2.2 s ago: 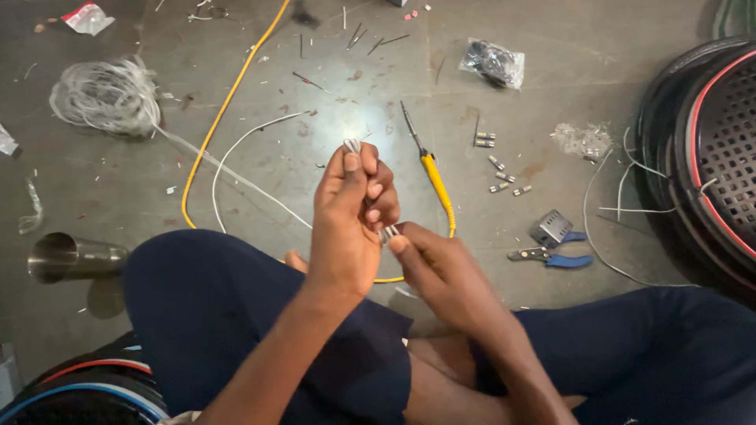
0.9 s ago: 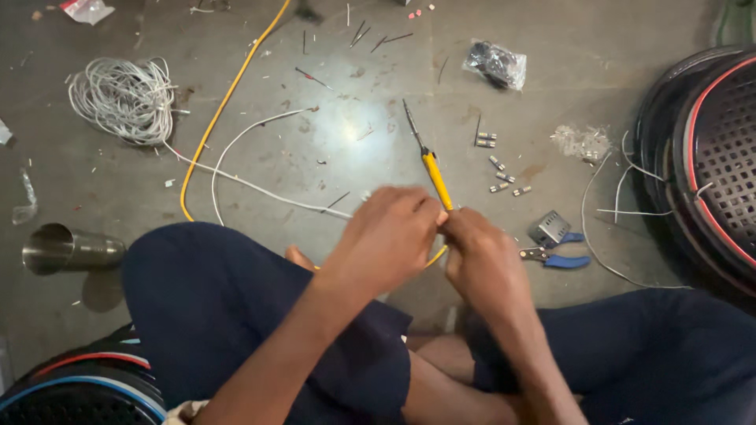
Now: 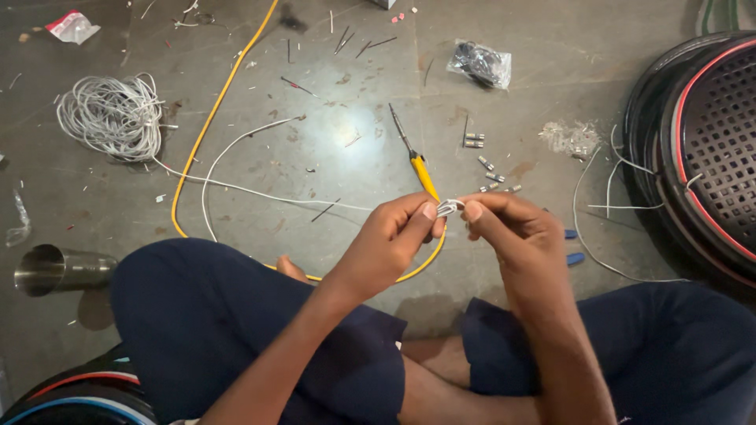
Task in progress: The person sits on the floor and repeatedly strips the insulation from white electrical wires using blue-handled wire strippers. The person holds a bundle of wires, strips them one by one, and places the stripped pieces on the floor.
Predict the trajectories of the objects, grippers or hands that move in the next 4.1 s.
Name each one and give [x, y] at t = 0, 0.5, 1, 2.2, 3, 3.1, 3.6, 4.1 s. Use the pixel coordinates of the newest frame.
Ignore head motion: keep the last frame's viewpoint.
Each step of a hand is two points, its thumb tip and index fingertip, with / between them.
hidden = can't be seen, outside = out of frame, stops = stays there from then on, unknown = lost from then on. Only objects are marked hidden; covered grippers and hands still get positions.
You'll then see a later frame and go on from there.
folded white wire bundle: [446, 209] [446, 221] [446, 233] [449, 194] [379, 192] [381, 195] [379, 222] [410, 213]
loose coil of white wire: [111, 117] [111, 117] [111, 117] [111, 117] [131, 124] [131, 127] [137, 128] [126, 127]
left hand: [434, 207]/[436, 233] [432, 213]/[429, 245] [439, 220]/[443, 254] [441, 204]/[443, 219] [355, 158]/[376, 171] [360, 163]/[381, 176] [299, 151]/[334, 170] [433, 229]/[429, 216]
right hand: [470, 211]/[461, 202] [464, 225]/[451, 208] [458, 239]/[456, 229] [464, 206]/[462, 178] [399, 241]/[405, 222] [400, 238]/[406, 218] [397, 239]/[396, 237] [436, 234]/[431, 231]

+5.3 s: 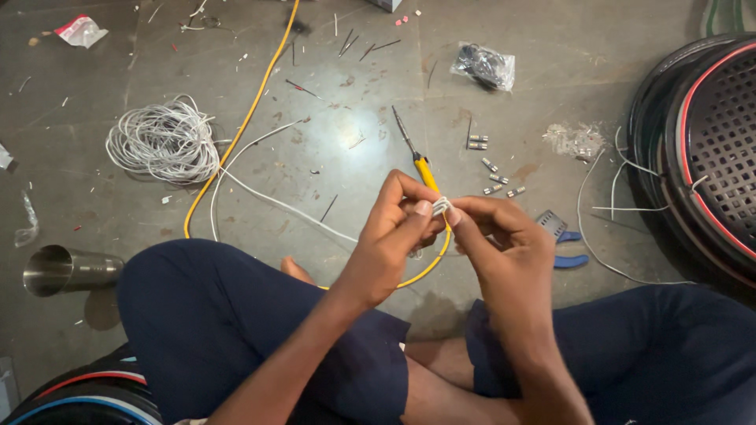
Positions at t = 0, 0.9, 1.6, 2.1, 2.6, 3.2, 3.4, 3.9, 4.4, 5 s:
folded white wire bundle: [439, 208] [436, 241] [441, 210] [375, 206] [380, 167] [426, 205] [426, 205] [426, 216] stops
left hand: [428, 204]/[431, 204] [432, 211]/[436, 217] [442, 218]/[462, 225] [363, 160]/[373, 179] [376, 169]/[389, 195] [420, 205]/[442, 223] [420, 204]/[442, 223] [413, 202]/[439, 220] [418, 207]/[439, 223] [417, 210]/[447, 224]
right hand: [455, 218]/[453, 205] [456, 218]/[458, 205] [454, 217]/[456, 206] [375, 236]/[367, 243] [373, 251]/[380, 240] [439, 218]/[445, 199] [435, 222]/[444, 207] [440, 231]/[444, 212] [452, 220]/[447, 202] [453, 225]/[447, 209]

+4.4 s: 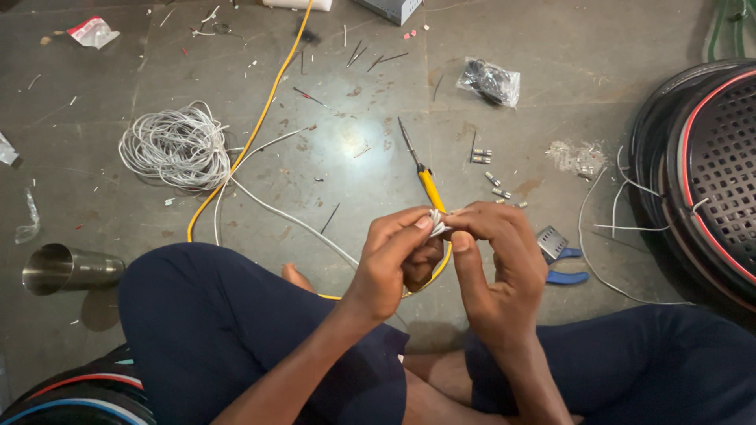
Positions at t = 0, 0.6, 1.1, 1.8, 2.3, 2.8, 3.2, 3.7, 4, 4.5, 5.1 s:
folded white wire bundle: [436, 224] [437, 230] [437, 233] [448, 244] [441, 230] [375, 244] [383, 247] [351, 237] [381, 250] [395, 243] [411, 236]
blue-handled wire strippers: [562, 272] [562, 272] [562, 272] [562, 272] [562, 272] [562, 272] [562, 272] [562, 272] [562, 272] [562, 272] [527, 278]
left hand: [424, 218]/[445, 235] [424, 221]/[453, 236] [424, 225]/[448, 243] [435, 232]/[458, 249] [427, 222]/[446, 244] [333, 158]/[355, 189] [321, 165]/[347, 204] [288, 146]/[287, 187] [390, 205]/[369, 216] [409, 235]/[389, 256] [405, 238]/[396, 242]
right hand: [458, 232]/[454, 215] [459, 237]/[455, 222] [461, 242]/[451, 218] [472, 246]/[458, 224] [471, 239]/[467, 215] [381, 256]/[368, 247] [388, 256]/[379, 260] [378, 260]/[380, 260] [404, 269]/[408, 264] [408, 261]/[412, 237] [524, 285]/[528, 263]

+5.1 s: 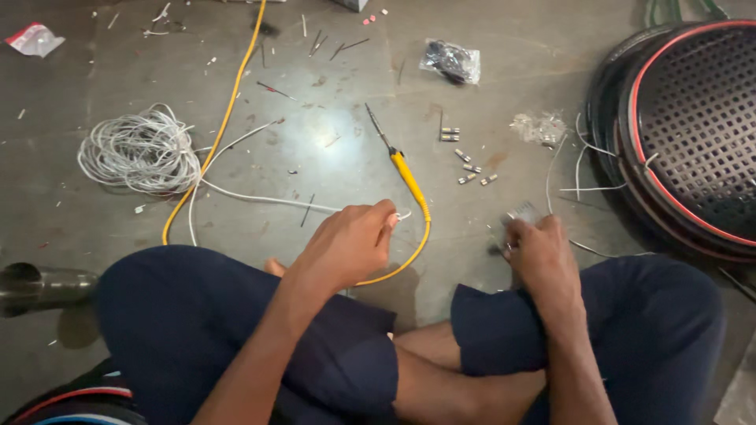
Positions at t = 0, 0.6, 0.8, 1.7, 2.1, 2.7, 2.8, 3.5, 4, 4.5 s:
folded white wire bundle: [398, 217] [398, 208] [398, 203] [402, 203] [404, 209] [399, 206] [391, 197] [400, 183] [416, 198] [411, 217]
blue-handled wire strippers: [510, 243] [545, 225] [521, 235] [426, 235] [427, 235] [442, 234] [448, 229] [466, 226] [438, 235] [431, 244]
small perforated metal box: [522, 217] [556, 232] stops
left hand: [392, 219]/[384, 224] [392, 210]/[384, 213] [394, 206]/[385, 209] [397, 207]/[388, 209] [398, 212]/[393, 213] [396, 207]/[391, 207] [389, 199]/[382, 200] [399, 185]/[409, 205] [409, 193]/[428, 211] [406, 208]/[426, 218]
right hand: [508, 254]/[510, 233] [547, 197]/[539, 182] [517, 200]/[493, 191] [412, 246]/[405, 237] [413, 244]/[404, 234] [424, 236]/[428, 243] [437, 242]/[444, 245] [458, 225]/[446, 227] [435, 242]/[411, 242] [432, 255]/[412, 251]

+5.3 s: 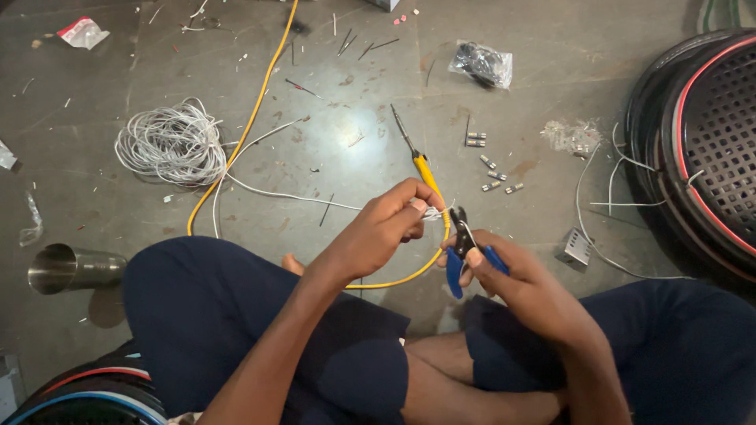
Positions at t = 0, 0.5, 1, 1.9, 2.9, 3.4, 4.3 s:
folded white wire bundle: [429, 214] [427, 222] [423, 229] [424, 222] [426, 243] [427, 235] [421, 245]
blue-handled wire strippers: [467, 246] [455, 252] [446, 257] [459, 250] [446, 258] [458, 249] [457, 266]
left hand: [422, 206]/[437, 212] [426, 212]/[434, 222] [423, 226]/[434, 229] [422, 217]/[432, 217] [429, 233]/[439, 226] [431, 224]/[435, 217] [421, 239]/[434, 229]
right hand: [471, 255]/[453, 252] [454, 266]/[437, 252] [447, 274]/[433, 262] [461, 264]/[444, 252] [450, 276]/[436, 258] [456, 268]/[449, 263] [459, 283]/[447, 260]

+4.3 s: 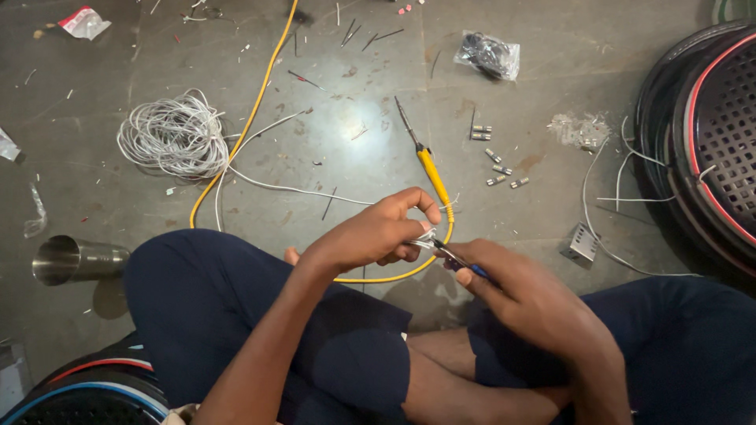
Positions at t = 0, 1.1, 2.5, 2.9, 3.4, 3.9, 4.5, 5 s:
folded white wire bundle: [423, 240] [444, 217] [425, 201] [423, 205] [434, 195] [438, 202] [435, 210] [438, 213]
blue-handled wire strippers: [458, 261] [477, 224] [448, 243] [456, 247] [458, 243] [457, 246] stops
left hand: [422, 234]/[435, 224] [446, 219]/[445, 220] [437, 207]/[431, 214] [438, 213]/[437, 214] [434, 198]/[447, 205] [436, 204]/[440, 231] [431, 207]/[454, 223] [433, 213]/[459, 220]
right hand: [461, 278]/[449, 256] [456, 225]/[451, 228] [455, 240]/[427, 241] [460, 237]/[432, 253] [456, 248]/[436, 252] [454, 248]/[432, 248] [453, 256]/[428, 266] [451, 259]/[437, 247]

